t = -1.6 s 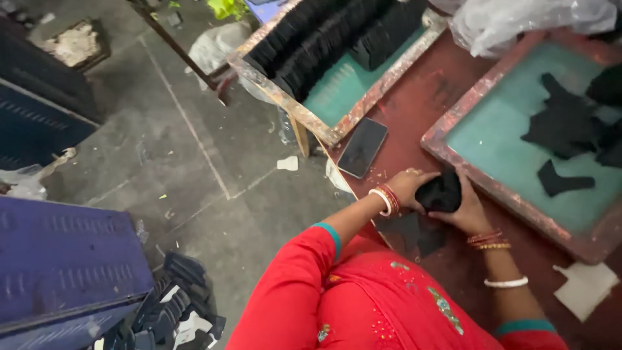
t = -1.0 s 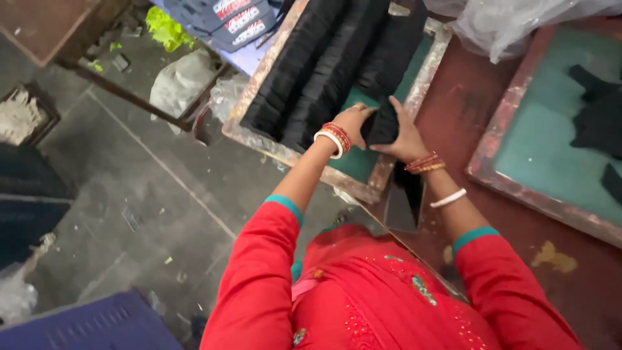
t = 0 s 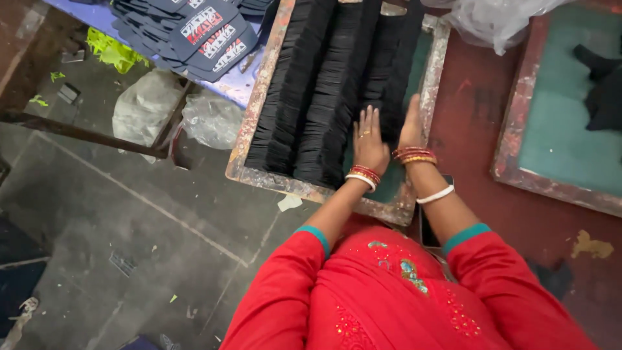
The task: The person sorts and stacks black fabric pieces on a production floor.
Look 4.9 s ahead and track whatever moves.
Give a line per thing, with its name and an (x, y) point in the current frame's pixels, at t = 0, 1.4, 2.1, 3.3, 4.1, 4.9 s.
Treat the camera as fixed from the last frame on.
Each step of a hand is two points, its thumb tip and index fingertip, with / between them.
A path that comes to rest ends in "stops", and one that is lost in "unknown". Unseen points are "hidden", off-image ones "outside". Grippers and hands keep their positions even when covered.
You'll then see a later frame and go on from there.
stack of black fabric pieces: (391, 122) (393, 156) stops
L-shaped black fabric piece: (544, 279) (544, 279) (490, 251) hidden hidden hidden
L-shaped black fabric piece: hidden (501, 268) (495, 279) (471, 219) (434, 175) hidden
left hand: (380, 143)/(373, 110) (339, 161)/(343, 129) (441, 246)/(440, 241) (416, 202)/(415, 186) (421, 148)/(432, 133) (450, 178)/(430, 148)
right hand: (401, 104)/(409, 107) (516, 280)/(525, 255) (524, 294)/(521, 285) (481, 228)/(484, 218) (438, 183)/(448, 172) (430, 185)/(452, 159)

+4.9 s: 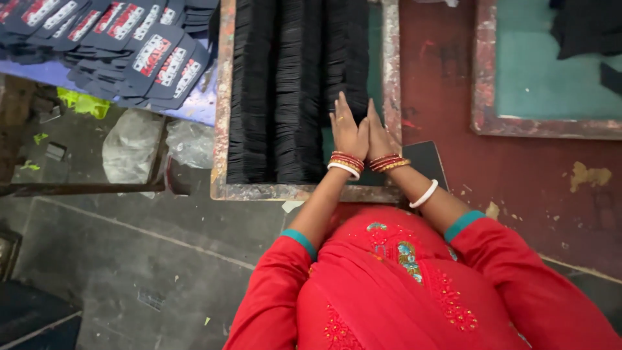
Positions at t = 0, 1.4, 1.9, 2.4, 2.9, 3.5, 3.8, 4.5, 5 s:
L-shaped black fabric piece: (612, 80) (498, 72) (494, 86) (427, 137) (408, 135) hidden hidden hidden hidden
stack of black fabric pieces: (588, 29) (588, 29) (588, 29) (588, 29) (485, 20) (436, 53) (420, 71) (428, 61) (412, 66)
L-shaped black fabric piece: hidden hidden hidden hidden hidden (502, 41) (502, 41) (502, 41) (497, 65)
left hand: (367, 118)/(340, 93) (247, 138)/(230, 119) (437, 130)/(435, 121) (427, 162)/(431, 164) (413, 156)/(417, 158) (431, 100)/(431, 108) (424, 110)/(428, 115) (437, 109)/(433, 102) (425, 108)/(424, 111)
right hand: (356, 131)/(374, 100) (514, 87)/(502, 70) (511, 95)/(508, 84) (495, 58)/(496, 51) (489, 68)/(506, 22) (434, 119)/(434, 99) (496, 47)/(513, 26) (441, 108)/(441, 98) (502, 76)/(510, 63)

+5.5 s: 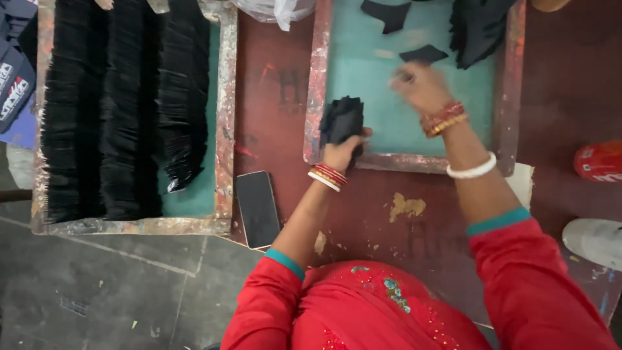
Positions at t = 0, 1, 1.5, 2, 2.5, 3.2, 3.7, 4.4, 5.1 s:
stack of black fabric pieces: (343, 121) (337, 117) (339, 121) (381, 196) (387, 197) (391, 187) (397, 163) stops
L-shaped black fabric piece: (388, 15) (388, 15) (401, 99) hidden hidden hidden hidden hidden hidden
left hand: (363, 138)/(364, 130) (356, 120)/(358, 119) (349, 120)/(356, 121) (371, 218)/(377, 196) (372, 212)/(369, 179) (378, 203)/(374, 172) (385, 186)/(382, 155) (371, 49)/(383, 23) outside
right hand: (389, 87)/(394, 75) (397, 51)/(395, 35) (410, 79)/(406, 76) (374, 226)/(381, 165) (381, 210)/(411, 168) (387, 203)/(409, 166) (393, 186)/(416, 153) (478, 214)/(492, 204) (502, 219)/(510, 215)

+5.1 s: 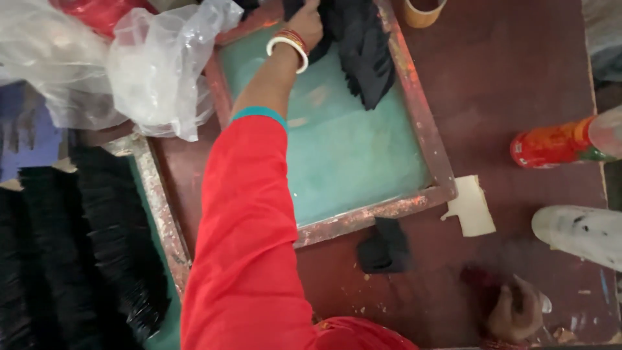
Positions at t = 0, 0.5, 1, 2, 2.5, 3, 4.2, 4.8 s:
small bunch of black fabric pieces: (313, 29) (301, 52) (293, 146) (362, 323) (378, 345) (387, 310) (372, 329) (372, 329)
small dark red rag: (474, 277) (474, 277) (474, 277) (474, 277) (474, 277) (443, 264) (417, 312) (543, 257)
L-shaped black fabric piece: hidden hidden hidden hidden hidden hidden (399, 341) (283, 339)
left hand: (301, 27)/(300, 23) (294, 42)/(289, 44) (257, 144)/(255, 124) (347, 316)/(320, 279) (361, 336)/(343, 296) (381, 290)/(370, 261) (385, 334)/(381, 316) (406, 330)/(385, 297)
right hand: (509, 287)/(515, 280) (507, 291)/(504, 285) (480, 291)/(474, 284) (468, 341)/(462, 315) (469, 305)/(466, 296) (452, 299)/(447, 288) (428, 346)/(419, 339) (566, 312)/(555, 296)

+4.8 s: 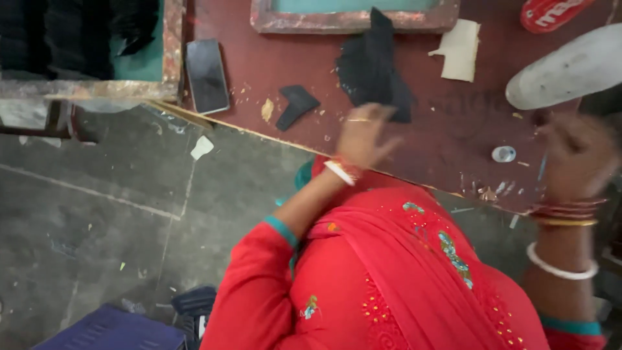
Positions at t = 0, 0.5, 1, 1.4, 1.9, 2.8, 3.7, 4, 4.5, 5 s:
small bunch of black fabric pieces: (389, 97) (389, 97) (389, 97) (389, 97) (379, 94) (329, 81) stops
small dark red rag: (542, 121) outside (619, 162) outside (538, 72) (371, 126) (364, 114) (379, 132) (362, 111) (378, 137)
white plastic bottle: (569, 68) (596, 68) (591, 78) outside (516, 35) stops
L-shaped black fabric piece: hidden hidden hidden hidden hidden (368, 112) (265, 76) (265, 76) hidden hidden
L-shaped black fabric piece: hidden hidden hidden hidden hidden hidden (371, 119) (346, 99) (277, 79) hidden
L-shaped black fabric piece: hidden hidden hidden hidden hidden hidden hidden hidden (370, 122) (285, 85)
left hand: (400, 140)/(391, 106) (556, 119)/(572, 33) (601, 133)/outside (585, 98)/(614, 31) (367, 130)/(365, 105) (362, 132)/(363, 113) (367, 130)/(365, 111) (337, 117)/(326, 102) (362, 134)/(362, 117) (312, 112)/(293, 88)
right hand: (551, 137)/(550, 123) outside (610, 184)/(617, 176) outside outside (389, 144)/(379, 135) (384, 131)/(373, 121) (400, 144)/(393, 137) (381, 121)/(372, 113) (398, 149)/(390, 140)

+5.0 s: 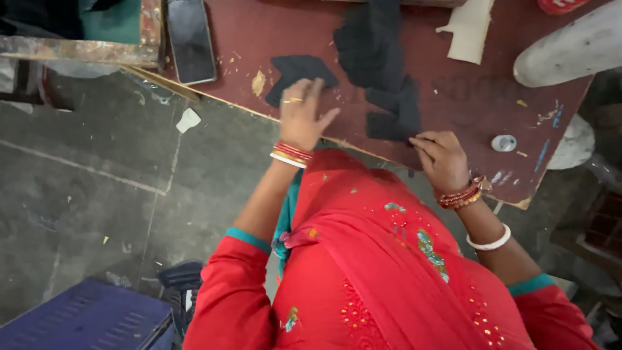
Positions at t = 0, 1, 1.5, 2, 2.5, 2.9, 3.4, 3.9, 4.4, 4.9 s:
stack of black fabric pieces: (369, 44) (369, 44) (369, 44) (369, 44) (369, 44) (369, 44) (369, 44) (375, 45) (381, 62) (375, 57)
small dark red rag: (412, 142) (411, 133) (388, 139) (411, 134) (403, 118) (401, 141) (424, 141) (425, 135) (434, 131) (400, 118)
L-shaped black fabric piece: hidden (392, 119) (396, 116) (314, 73) (302, 73) (302, 73) hidden hidden hidden hidden
L-shaped black fabric piece: hidden hidden hidden (395, 101) (403, 108) (403, 116) (310, 76) (281, 70) stops
left hand: (332, 106)/(314, 79) (362, 131)/(357, 95) (377, 126)/(378, 113) (334, 104)/(329, 92) (384, 122)/(387, 106) (383, 127)/(385, 113) (324, 100)/(316, 78) (368, 62)/(347, 21) (394, 132)/(388, 91) (381, 127)/(382, 106)
right hand: (420, 150)/(413, 141) (417, 139)/(411, 131) (398, 146)/(390, 139) (417, 139)/(412, 133) (411, 122)/(402, 116) (409, 147)/(401, 139) (430, 145)/(427, 137) (431, 141)/(428, 132) (438, 138)/(436, 129) (408, 126)/(399, 116)

